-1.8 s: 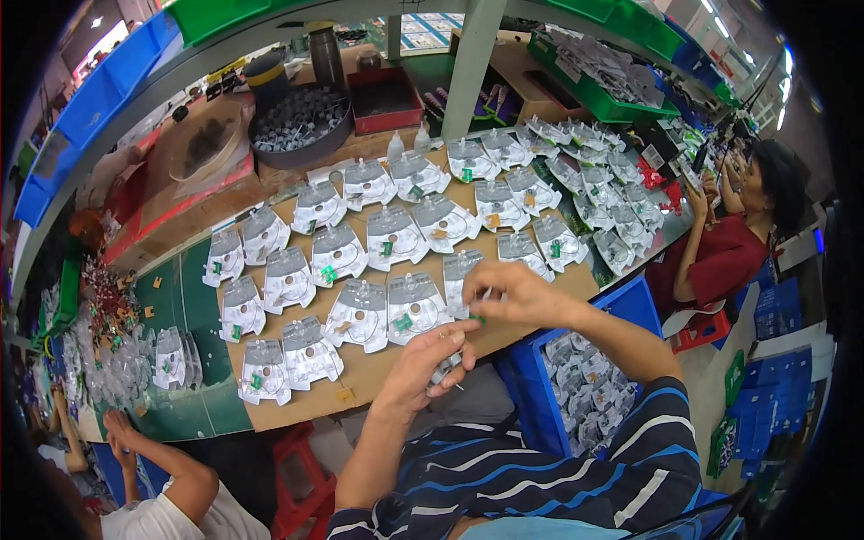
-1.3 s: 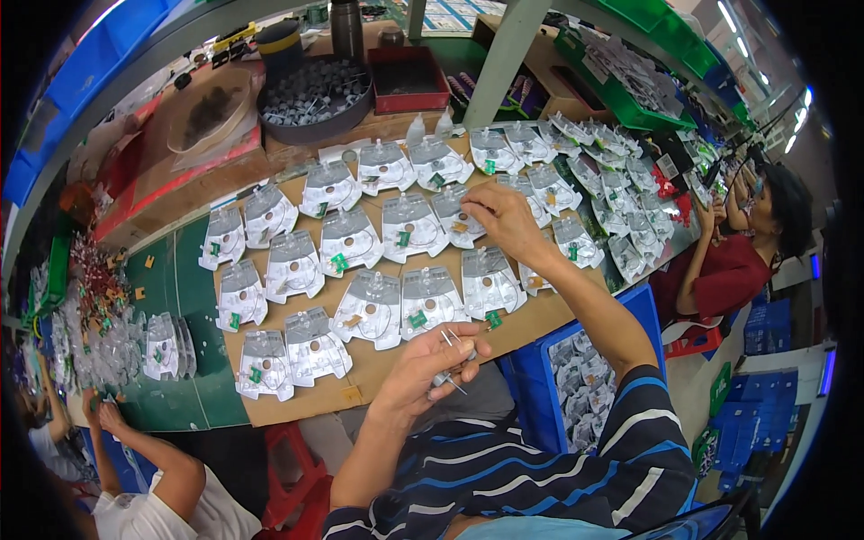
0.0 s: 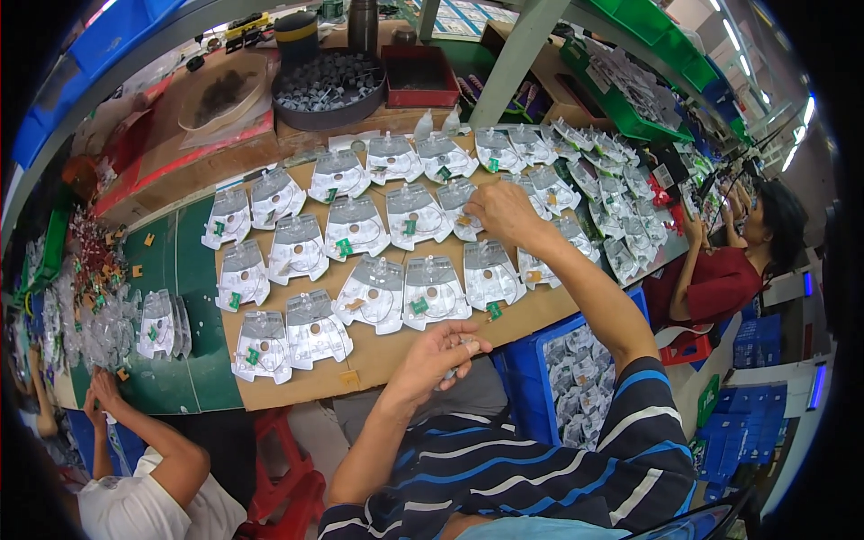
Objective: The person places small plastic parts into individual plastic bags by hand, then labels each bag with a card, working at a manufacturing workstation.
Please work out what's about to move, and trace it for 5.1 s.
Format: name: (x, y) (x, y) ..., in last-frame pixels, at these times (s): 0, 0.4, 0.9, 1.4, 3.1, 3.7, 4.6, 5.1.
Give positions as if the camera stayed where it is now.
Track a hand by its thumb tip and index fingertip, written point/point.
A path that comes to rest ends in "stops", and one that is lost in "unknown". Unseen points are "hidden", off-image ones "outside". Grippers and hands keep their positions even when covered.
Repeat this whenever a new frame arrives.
handful of grey gears with metal shafts: (455, 367) (453, 364) hidden hidden (407, 357) (411, 334) (400, 343) (405, 337)
grey gear with metal shaft: hidden hidden hidden hidden hidden (446, 270) (416, 214) (413, 217)
left hand: (476, 344)/(477, 328) (483, 350)/(476, 325) (468, 347)/(469, 338) (476, 334)/(478, 326) (398, 310)/(411, 299) (393, 302)/(412, 296) (388, 305)/(416, 302) (390, 297)/(414, 304)
right hand: (470, 210)/(480, 211) (464, 338)/(468, 331) (504, 267)/(509, 267) (495, 272)/(503, 271) (450, 340)/(449, 328) (444, 265)/(448, 262) (420, 214)/(425, 209) (411, 318)/(410, 304)

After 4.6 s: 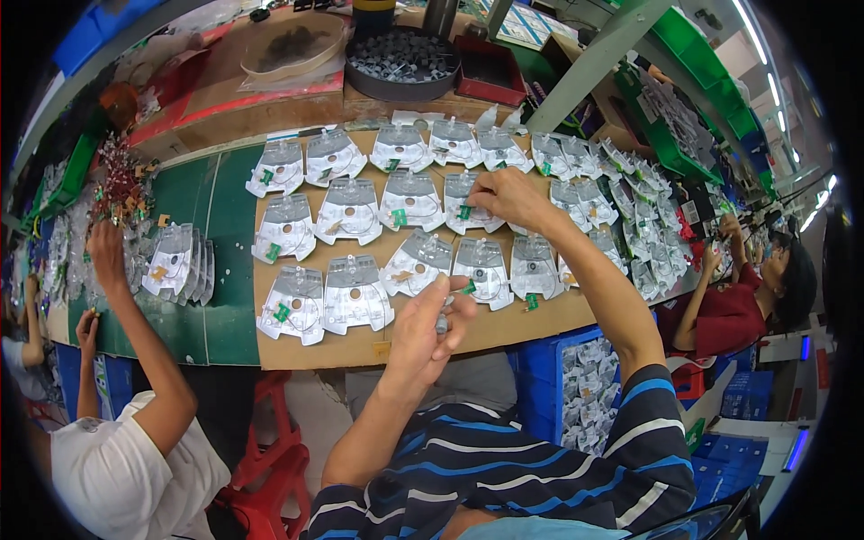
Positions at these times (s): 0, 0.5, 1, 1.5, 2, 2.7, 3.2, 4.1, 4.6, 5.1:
handful of grey gears with metal shafts: hidden hidden hidden hidden hidden hidden hidden hidden (371, 72) (420, 56)
grey gear with metal shaft: hidden hidden hidden hidden (427, 316) (399, 141) (396, 150) stops
left hand: (440, 281)/(464, 284) (440, 274)/(460, 286) (459, 302)/(464, 279) (462, 322)/(464, 286) (447, 317)/(419, 264) (465, 333)/(465, 307) (461, 350)/(465, 327) (485, 363)/(491, 343) (477, 362)/(483, 341) (460, 337)/(471, 316)
right hand: (473, 201)/(478, 199) (463, 296)/(465, 283) (462, 136)/(469, 137) (457, 139)/(466, 139) (438, 310)/(443, 310) (405, 135)/(416, 136) (419, 101)/(429, 100) (439, 48)/(442, 44) (363, 76)/(370, 64) (411, 36)/(409, 43)

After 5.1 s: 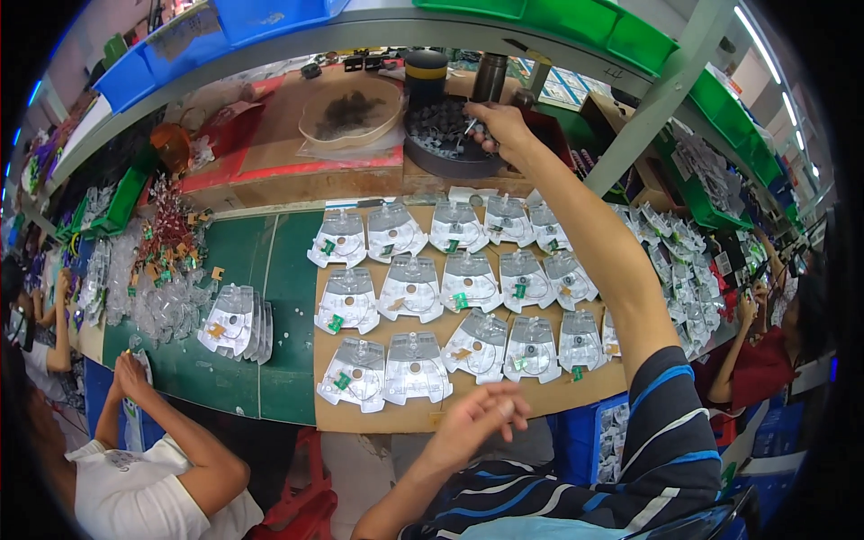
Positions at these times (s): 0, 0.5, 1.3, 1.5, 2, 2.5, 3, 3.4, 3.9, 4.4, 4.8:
handful of grey gears with metal shafts: (477, 130) (485, 388) (478, 426) (477, 427) (471, 421) (477, 428) (476, 428) (486, 423) (451, 447) (427, 434) (433, 428)
grey gear with metal shaft: hidden hidden (487, 277) (473, 277) (473, 282) stops
grey gear with metal shaft: hidden hidden hidden hidden hidden (483, 403) (479, 342) (475, 348) stops
grey gear with metal shaft: hidden hidden hidden hidden hidden hidden hidden hidden (456, 403) (416, 364) (419, 362)
left hand: (513, 409)/(522, 388) (450, 354)/(476, 339) (477, 397)/(499, 393) (476, 399)/(497, 399) (464, 391)/(493, 395) (474, 395)/(493, 400) (476, 401)/(491, 387) (485, 396)/(498, 382) (445, 416)/(463, 398) (415, 403)/(434, 392) (420, 398)/(440, 386)
right hand: (468, 109)/(465, 115) (464, 384)/(463, 371) (496, 282)/(499, 275) (480, 276)/(483, 273) (480, 286)/(483, 278) (493, 397)/(498, 387) (485, 341)/(496, 339) (483, 348)/(492, 340) (471, 397)/(474, 394) (423, 367)/(428, 361) (425, 366)/(430, 360)

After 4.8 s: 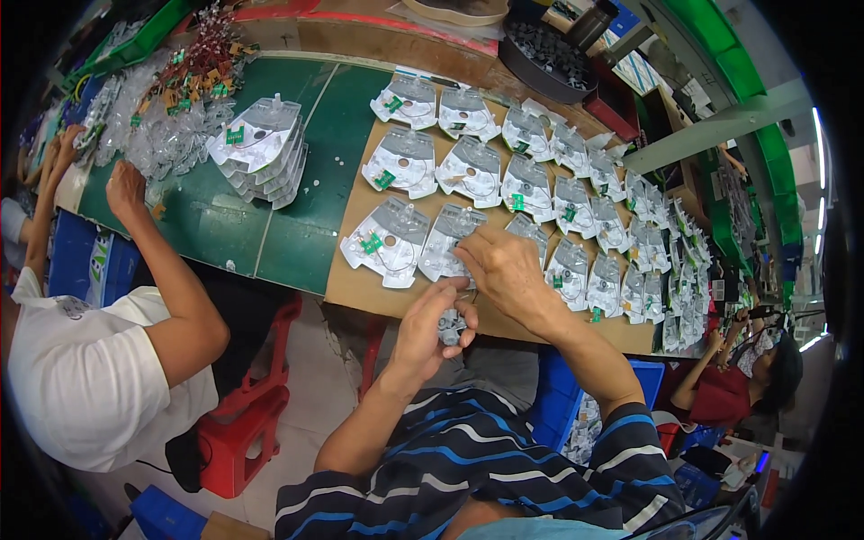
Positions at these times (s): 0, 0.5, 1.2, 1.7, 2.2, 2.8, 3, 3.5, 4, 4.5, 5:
handful of grey gears with metal shafts: (451, 327) (453, 336) (448, 286) (448, 304) (450, 312) (441, 288) (436, 286) (437, 288) (431, 305) (436, 299) (420, 303)
grey gear with metal shaft: hidden hidden hidden hidden (470, 263) (468, 111) stops
grey gear with metal shaft: hidden hidden hidden hidden hidden hidden hidden hidden (431, 274) (431, 95) (400, 99)
left hand: (450, 288)/(468, 283) (451, 291)/(479, 284) (446, 266)/(467, 249) (452, 262)/(473, 258) (454, 265)/(477, 274) (448, 277)/(467, 251) (443, 273)/(461, 246) (439, 283)/(455, 240) (436, 291)/(454, 253) (439, 278)/(454, 249) (425, 286)/(439, 251)
right hand: (462, 255)/(468, 251) (474, 304)/(478, 297) (484, 169)/(482, 163) (481, 194)/(477, 172) (491, 258)/(483, 246) (475, 108)/(477, 109) (472, 111)/(473, 113) (478, 115)/(479, 112) (450, 271)/(438, 257) (437, 98)/(436, 87) (412, 107)/(405, 103)

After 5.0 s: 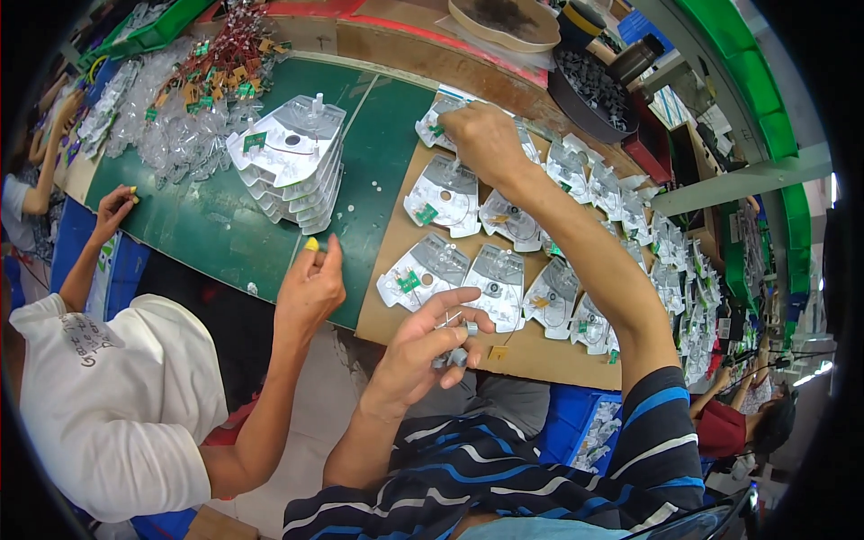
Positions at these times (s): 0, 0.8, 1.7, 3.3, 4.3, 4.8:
handful of grey gears with metal shafts: (456, 347) (448, 364) (411, 357) (414, 365) hidden (606, 126)
grey gear with metal shaft: hidden (443, 327) (450, 196) stops
left hand: (464, 332)/(478, 294) (458, 348)/(466, 293) (421, 327)/(431, 311) (421, 340)/(419, 311) (523, 350)/(525, 334) (579, 370)/(591, 357)
right hand: (455, 133)/(448, 128) (464, 326)/(460, 313) (460, 195)/(465, 192) (456, 289)/(444, 275) (529, 316)/(502, 304) (620, 94)/(592, 102)

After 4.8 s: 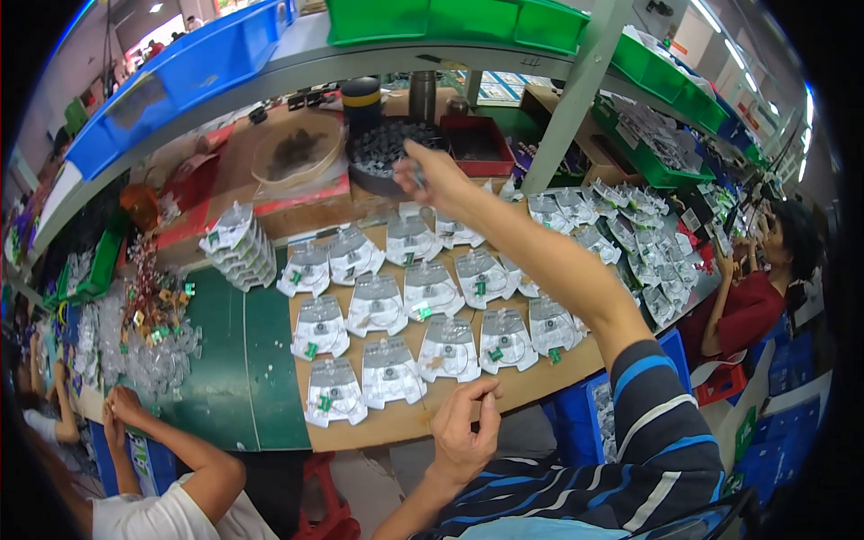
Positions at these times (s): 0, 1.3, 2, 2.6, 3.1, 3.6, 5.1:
left hand: (491, 399)/(491, 383) (502, 406)/(503, 394) (503, 418)/(502, 401) (507, 423)/(509, 406) (459, 368)/(475, 355) (502, 359)/(518, 347) (557, 384)/(564, 379)
right hand: (406, 142)/(395, 166) (457, 163)/(458, 166) (460, 173)/(457, 173) (488, 157)/(481, 158) (486, 322)/(474, 317) (531, 390)/(535, 371) (617, 300)/(618, 301)

